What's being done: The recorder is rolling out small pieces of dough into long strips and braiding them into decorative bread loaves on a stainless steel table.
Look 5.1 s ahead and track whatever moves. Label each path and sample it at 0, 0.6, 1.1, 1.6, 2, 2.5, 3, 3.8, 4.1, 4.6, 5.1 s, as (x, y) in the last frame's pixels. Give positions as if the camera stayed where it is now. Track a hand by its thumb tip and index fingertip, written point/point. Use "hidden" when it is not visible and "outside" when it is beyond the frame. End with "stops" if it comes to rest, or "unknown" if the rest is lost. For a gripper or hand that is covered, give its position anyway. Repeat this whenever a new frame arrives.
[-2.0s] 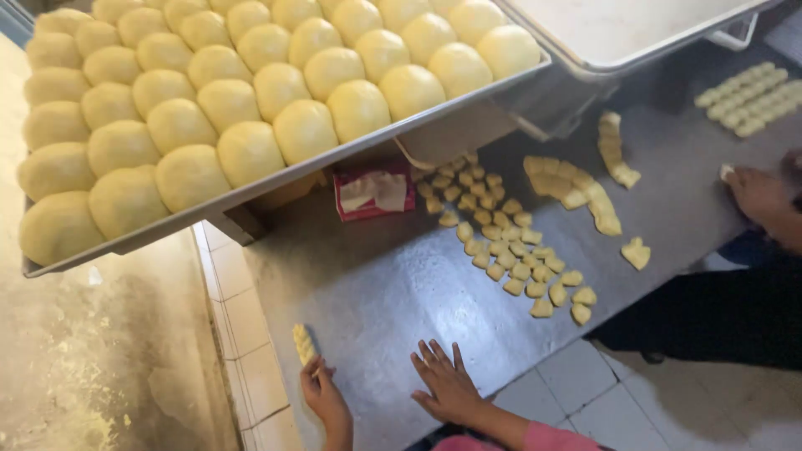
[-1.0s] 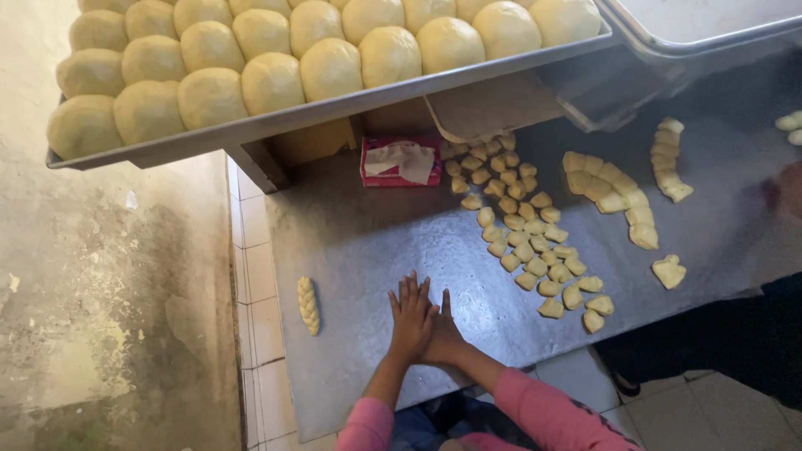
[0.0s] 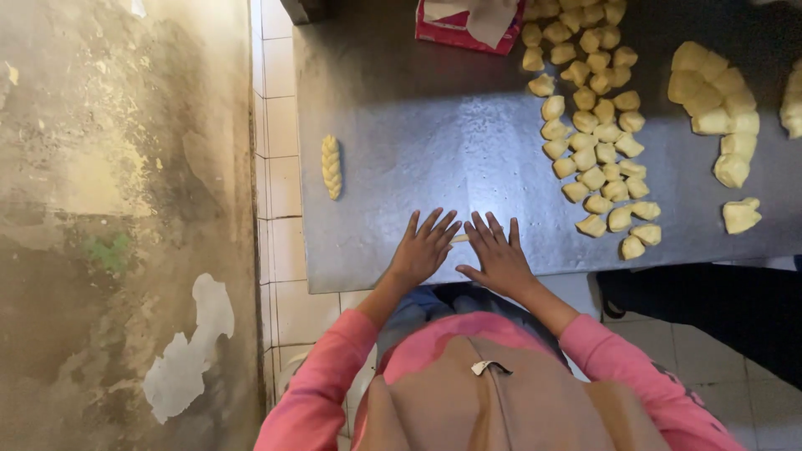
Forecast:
dough strip: (460, 238) (459, 244) (396, 224) (405, 209) stops
dough piece / strip: (575, 192) (575, 192) (575, 192) (581, 190) (618, 176) (534, 191) (468, 203) (476, 224) (478, 218) (478, 231) (461, 219)
left hand: (451, 245)/(460, 221) (437, 258)/(432, 251) (401, 251)/(391, 245) (418, 216)/(405, 187) (423, 205)/(407, 180) (417, 212)/(402, 185) (458, 234)/(458, 205) (486, 240)/(474, 200) (485, 222)/(474, 189) (467, 249)/(477, 224) (445, 221)/(445, 213)
right hand: (455, 268)/(466, 223) (485, 241)/(486, 237) (406, 192)/(400, 193) (560, 190)/(574, 176) (625, 181)/(625, 169) (454, 233)/(471, 192) (449, 229)/(473, 179) (471, 261)/(488, 215) (485, 230)/(492, 196) (488, 254)/(486, 228) (489, 235)/(495, 236)

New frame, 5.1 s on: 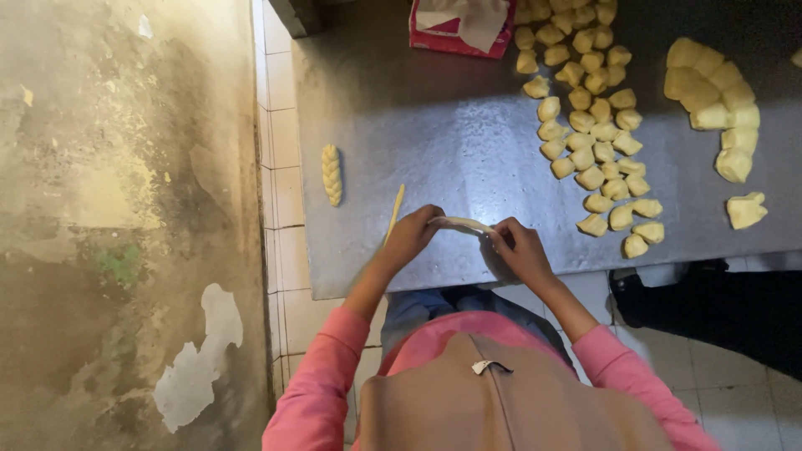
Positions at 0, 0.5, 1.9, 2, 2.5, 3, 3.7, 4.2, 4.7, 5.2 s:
dough piece / strip: (461, 223) (412, 221) (418, 225) stops
dough piece / strip: (598, 202) (598, 202) hidden hidden (494, 212) hidden hidden (502, 244) (505, 244) (406, 236)
left hand: (444, 224)/(444, 217) (406, 190)/(405, 183) (412, 207)/(396, 178) (411, 216)/(393, 187) (469, 235)/(470, 206) (538, 195)/(537, 160) (520, 235)/(505, 194) (503, 286)/(499, 245) (483, 244)/(483, 239) (411, 264)/(398, 261)
right hand: (488, 236)/(494, 237) (422, 260)/(425, 249) (457, 220)/(480, 188) (452, 181)/(472, 148) (467, 246)/(486, 206) (484, 220)/(512, 166) (500, 238)/(512, 190) (506, 277)/(519, 241) (523, 250)/(526, 246) (411, 213)/(406, 201)

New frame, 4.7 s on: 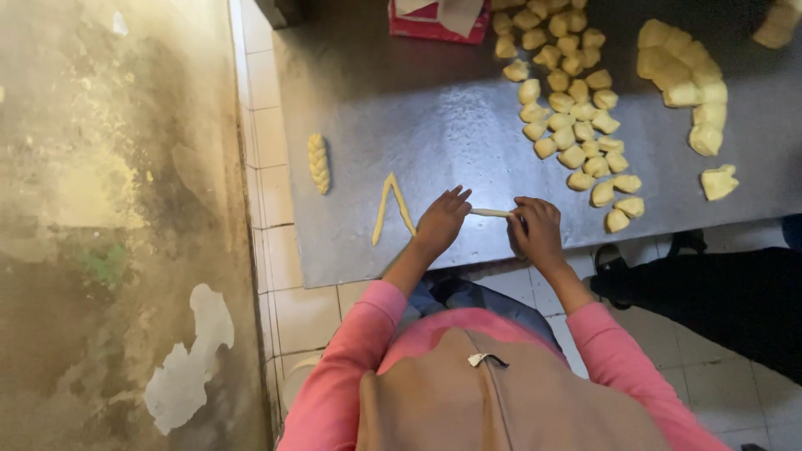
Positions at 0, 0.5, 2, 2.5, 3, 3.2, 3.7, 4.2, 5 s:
dough piece / strip: (490, 213) (388, 206) hidden hidden hidden hidden hidden hidden hidden
braided dough loaf: hidden hidden (369, 174) (379, 183) (377, 178) (376, 183) (381, 188) (379, 190) (383, 197)
left hand: (467, 212)/(468, 208) (396, 233)/(382, 230) (342, 162)/(335, 160) (377, 202)/(375, 196) (379, 215)/(375, 209) (342, 201)/(334, 185) (397, 215)/(396, 209) (369, 231)/(367, 223) (394, 241)/(397, 221)
right hand: (508, 218)/(511, 213) (395, 182)/(389, 170) (369, 180)/(367, 180) (404, 197)/(403, 202) (387, 175)/(386, 180) (366, 195)/(368, 198) (411, 204)/(419, 200) (378, 210)/(382, 208) (407, 202)/(407, 203)

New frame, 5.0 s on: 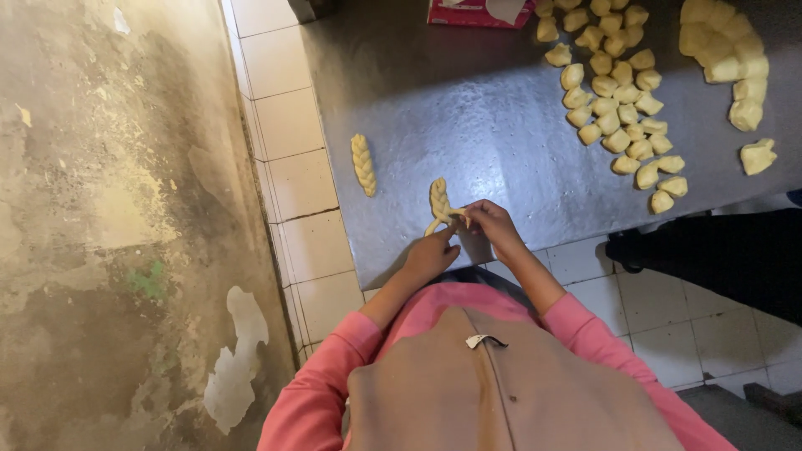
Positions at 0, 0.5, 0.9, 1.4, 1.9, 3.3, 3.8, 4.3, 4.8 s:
braided dough loaf: (441, 208) (442, 207) (441, 208) (440, 207) (438, 208) (437, 210) (411, 181) (379, 151) (389, 153)
left hand: (456, 252)/(454, 230) (426, 235)/(426, 229) (445, 242)/(445, 236) (441, 247)/(443, 245) (436, 236)/(433, 238) (424, 183)/(444, 177) (401, 153)/(409, 145) (369, 131)/(371, 128) (386, 183)/(391, 159)
right hand: (467, 212)/(466, 213) (448, 241)/(443, 231) (457, 246)/(460, 234) (450, 240)/(450, 234) (450, 254)/(446, 248) (444, 247)/(443, 228) (420, 222)/(417, 213) (389, 193)/(384, 175) (582, 133)/(592, 122)

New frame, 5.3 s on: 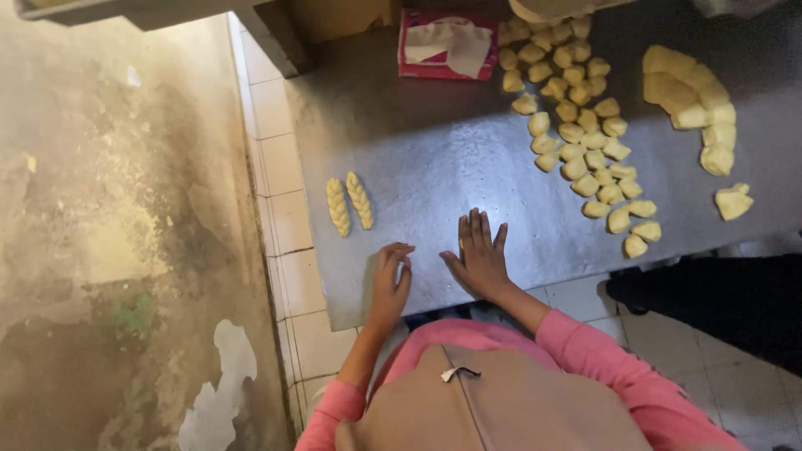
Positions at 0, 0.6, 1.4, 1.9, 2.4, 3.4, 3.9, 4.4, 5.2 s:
dough piece / strip: (519, 205) (493, 246) (475, 256) (472, 247) (466, 259) (421, 259) hidden hidden (420, 253)
dough piece / strip: (595, 208) (595, 208) (595, 208) (595, 208) (595, 208) (595, 208) (594, 209) (498, 242) (488, 240)
left hand: (407, 266)/(416, 250) (472, 281)/(474, 257) (492, 289)/(479, 250) (485, 268)/(472, 226) (456, 271)/(454, 268) (418, 304)/(414, 293) (448, 255)/(440, 227) (445, 246)/(435, 221) (543, 249)/(536, 215)
right hand: (444, 252)/(463, 218) (456, 289)/(465, 243) (482, 299)/(484, 252) (468, 279)/(477, 231) (485, 259)/(486, 256) (475, 229)/(471, 222) (591, 222)/(598, 203) (486, 252)/(498, 216) (482, 267)/(494, 223)

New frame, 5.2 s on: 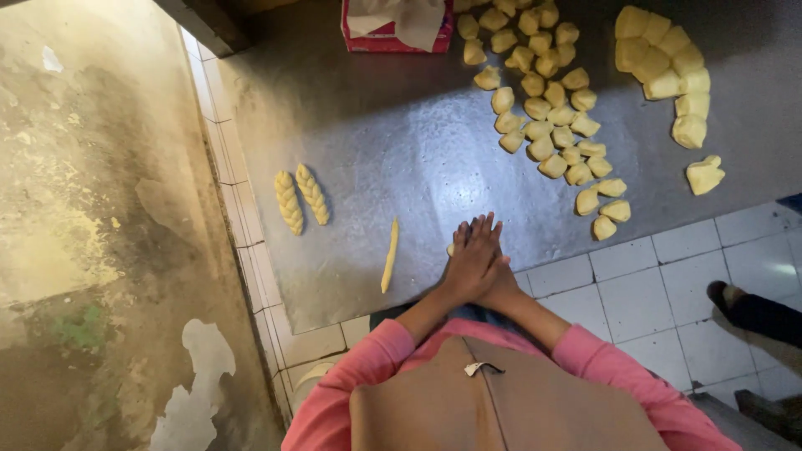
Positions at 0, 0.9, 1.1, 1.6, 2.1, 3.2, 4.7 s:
dough piece / strip: (452, 249) (474, 247) (475, 227) (482, 266) (429, 261) (413, 262) (413, 262)
dough piece: (604, 228) (604, 228) (604, 228) (604, 228) (604, 228) (598, 233) (471, 228)
left hand: (508, 259)/(499, 221) (482, 246)/(477, 216) (476, 214)/(479, 186) (461, 286)/(473, 265) (419, 251)/(413, 236) (406, 251)/(397, 224) (539, 241)/(539, 203)
right hand: (444, 284)/(455, 234) (462, 278)/(479, 218) (462, 253)/(481, 189) (499, 292)/(497, 259) (453, 295)/(454, 285) (605, 246)/(607, 234) (470, 254)/(484, 211)

